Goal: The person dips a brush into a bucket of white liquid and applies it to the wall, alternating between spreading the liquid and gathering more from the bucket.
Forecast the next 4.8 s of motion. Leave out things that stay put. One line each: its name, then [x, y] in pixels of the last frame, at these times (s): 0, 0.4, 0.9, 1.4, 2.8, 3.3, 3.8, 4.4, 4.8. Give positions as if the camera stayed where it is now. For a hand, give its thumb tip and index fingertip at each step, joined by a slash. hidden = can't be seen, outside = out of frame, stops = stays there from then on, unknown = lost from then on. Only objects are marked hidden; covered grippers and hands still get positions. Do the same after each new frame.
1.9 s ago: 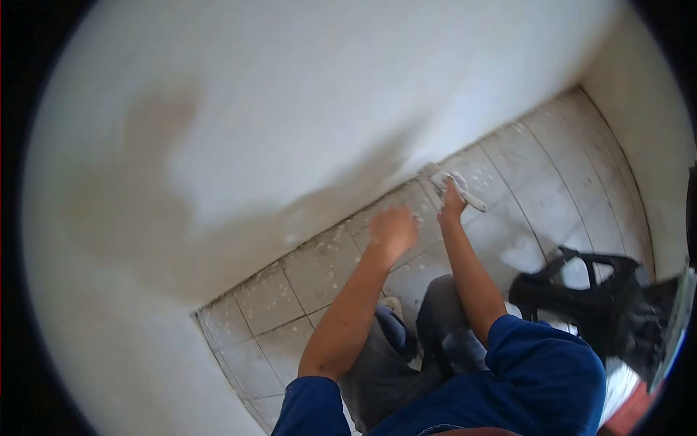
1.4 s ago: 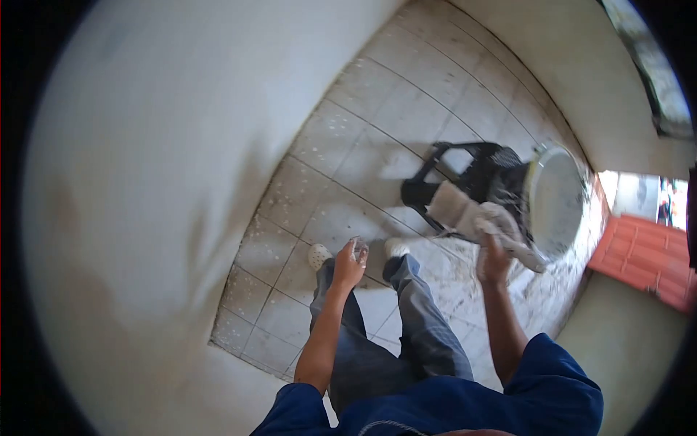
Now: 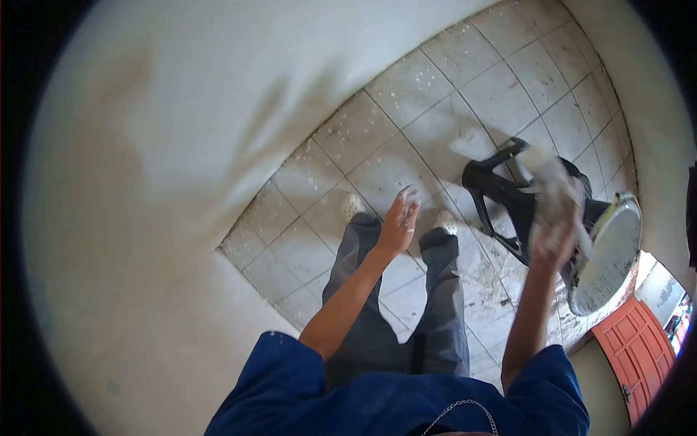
paint brush with rag-wrapped handle: [555, 194] [389, 110] [367, 82] [363, 94] [320, 126] [302, 125] [303, 135] [281, 149] [311, 147]
left hand: [418, 206]/[414, 189] [345, 173]/[340, 166] [335, 162]/[332, 154] [332, 167]/[331, 161] [323, 169]/[322, 164] [326, 172]/[322, 166] [327, 175]/[323, 167] [327, 183]/[323, 175] [324, 178]/[319, 170]
right hand: [570, 211]/[568, 179] [392, 106]/[396, 102] [364, 81]/[369, 72] [360, 96]/[365, 88] [317, 123]/[318, 115] [300, 127]/[299, 121] [300, 137]/[299, 131] [280, 152]/[278, 146] [309, 146]/[307, 142]

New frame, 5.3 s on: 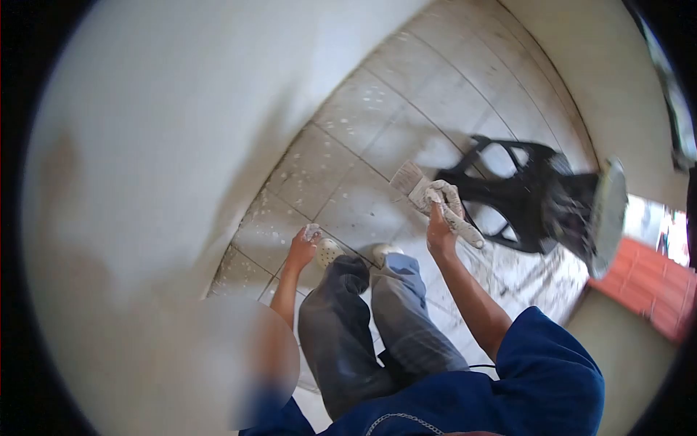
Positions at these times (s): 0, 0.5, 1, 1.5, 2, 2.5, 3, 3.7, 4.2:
paint brush with rag-wrapped handle: [435, 201] [640, 277] [674, 267] [675, 245] [648, 266] [637, 275] [617, 242] [591, 219] [607, 261]
left hand: [319, 235]/[314, 229] [328, 365]/[325, 358] [395, 390]/[391, 378] [384, 411]/[380, 404] [389, 399]/[383, 392] [437, 374]/[427, 366] [390, 364]/[375, 357] [595, 257]/[597, 227] [551, 322]/[535, 302]
right hand: [433, 197]/[433, 190] [643, 273]/[643, 267] [679, 262]/[678, 251] [682, 241]/[678, 229] [654, 262]/[650, 253] [642, 269]/[639, 260] [619, 238]/[617, 231] [588, 222]/[588, 213] [602, 261]/[606, 253]

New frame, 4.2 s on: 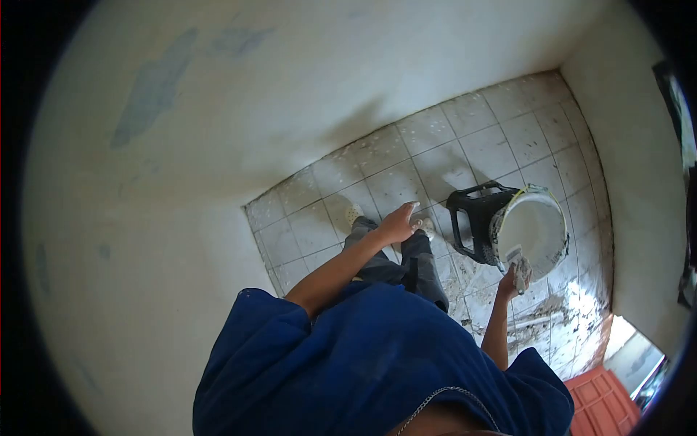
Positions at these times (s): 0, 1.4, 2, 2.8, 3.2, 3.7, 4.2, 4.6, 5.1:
paint brush with rag-wrapped handle: [518, 267] [362, 184] [344, 149] [327, 164] [313, 160] [307, 156] [294, 136] [325, 146] [136, 75]
left hand: [420, 222]/[415, 204] [310, 194]/[311, 193] [324, 178]/[324, 173] [312, 188]/[315, 186] [308, 192]/[310, 191] [306, 193]/[308, 191] [315, 187]/[317, 183] [292, 189]/[293, 186] [241, 203]/[244, 199]
right hand: [513, 262]/[519, 259] [362, 182]/[367, 180] [342, 149]/[346, 147] [325, 158]/[328, 155] [313, 159]/[316, 157] [304, 159]/[307, 155] [290, 144]/[290, 136] [318, 139]/[324, 138] [133, 80]/[140, 66]

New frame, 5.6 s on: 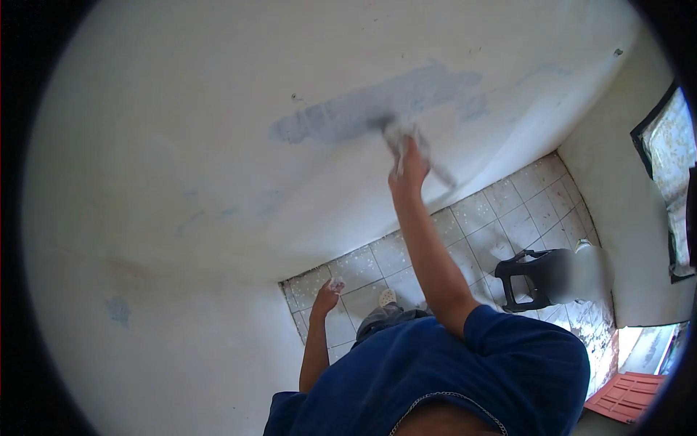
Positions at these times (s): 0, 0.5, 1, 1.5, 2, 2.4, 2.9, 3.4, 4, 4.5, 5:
paint brush with rag-wrapped handle: [409, 147] [387, 201] [358, 190] [521, 296] [570, 384] [600, 365] [620, 323] [627, 265] [633, 281] [642, 293] [649, 270]
left hand: [343, 285]/[339, 281] [334, 276]/[330, 272] [346, 257]/[345, 250] [413, 284]/[406, 269] [557, 328]/[563, 307] [578, 319]/[577, 318] [611, 293]/[610, 290] [613, 311]/[605, 312] [618, 383]/[614, 384] [622, 376]/[620, 376] [645, 328]/[641, 330]
right hand: [410, 137]/[417, 132] [382, 186]/[388, 184] [355, 183]/[362, 178] [525, 291]/[527, 287] [576, 385]/[576, 379] [606, 367]/[604, 361] [625, 323]/[623, 318] [633, 265]/[626, 257] [637, 281]/[632, 274] [648, 291]/[642, 284] [653, 266]/[648, 263]

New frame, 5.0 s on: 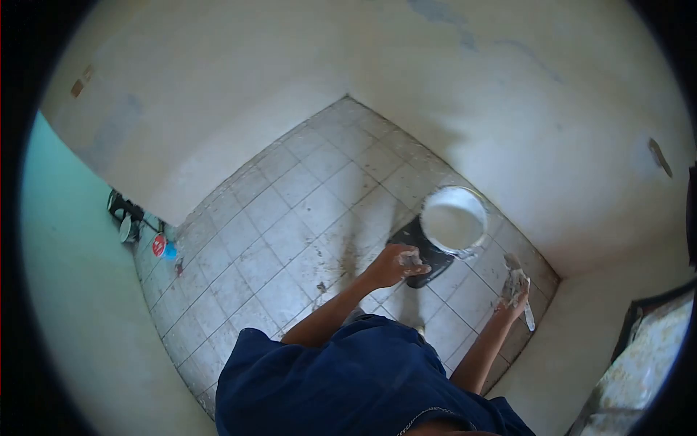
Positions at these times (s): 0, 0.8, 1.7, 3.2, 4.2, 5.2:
paint brush with rag-wrapped handle: [517, 287] [536, 272] [534, 246] [541, 241] [474, 244] [455, 230]
left hand: [425, 270]/[418, 265] [456, 247]/[456, 247] [476, 197]/[475, 196] [477, 207]/[474, 205] [434, 212]/[430, 198] [414, 173]/[417, 175]
right hand: [527, 283]/[523, 275] [543, 269]/[540, 262] [541, 242]/[538, 239] [546, 236]/[541, 234] [480, 238]/[477, 238] [461, 224]/[461, 229]

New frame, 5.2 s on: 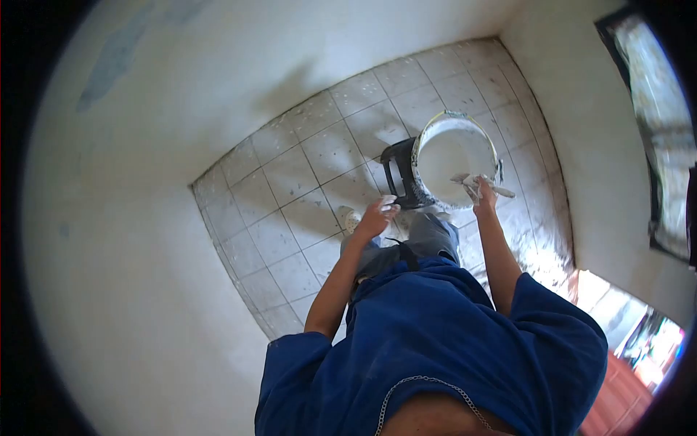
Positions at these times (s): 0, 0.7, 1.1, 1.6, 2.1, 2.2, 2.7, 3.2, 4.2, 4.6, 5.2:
paint brush with rag-wrapped handle: [479, 185] [461, 211] [453, 214] [451, 212] [454, 221] [456, 225] [474, 182] [459, 165] [254, 209] [61, 174] outside
paint bucket with yellow handle: [454, 161] [456, 162] [455, 161] [457, 162] [461, 158] [462, 157] [462, 156] [459, 156] [292, 290] stops
left hand: [398, 210]/[394, 199] [426, 165]/[418, 146] [415, 166]/[410, 139] [425, 160]/[419, 138] [433, 163]/[427, 140] [435, 163]/[427, 140] [431, 164]/[427, 146] [428, 164]/[422, 142] [191, 231]/[189, 218] [94, 209]/[91, 200] [82, 68]/[85, 59]
right hand: [478, 176]/[479, 175] [459, 202]/[465, 203] [455, 205]/[455, 205] [453, 203]/[456, 205] [458, 218]/[459, 215] [460, 220]/[462, 218] [469, 178]/[475, 175] [454, 163]/[456, 158] [249, 212]/[252, 192] [47, 180]/[48, 166] unknown

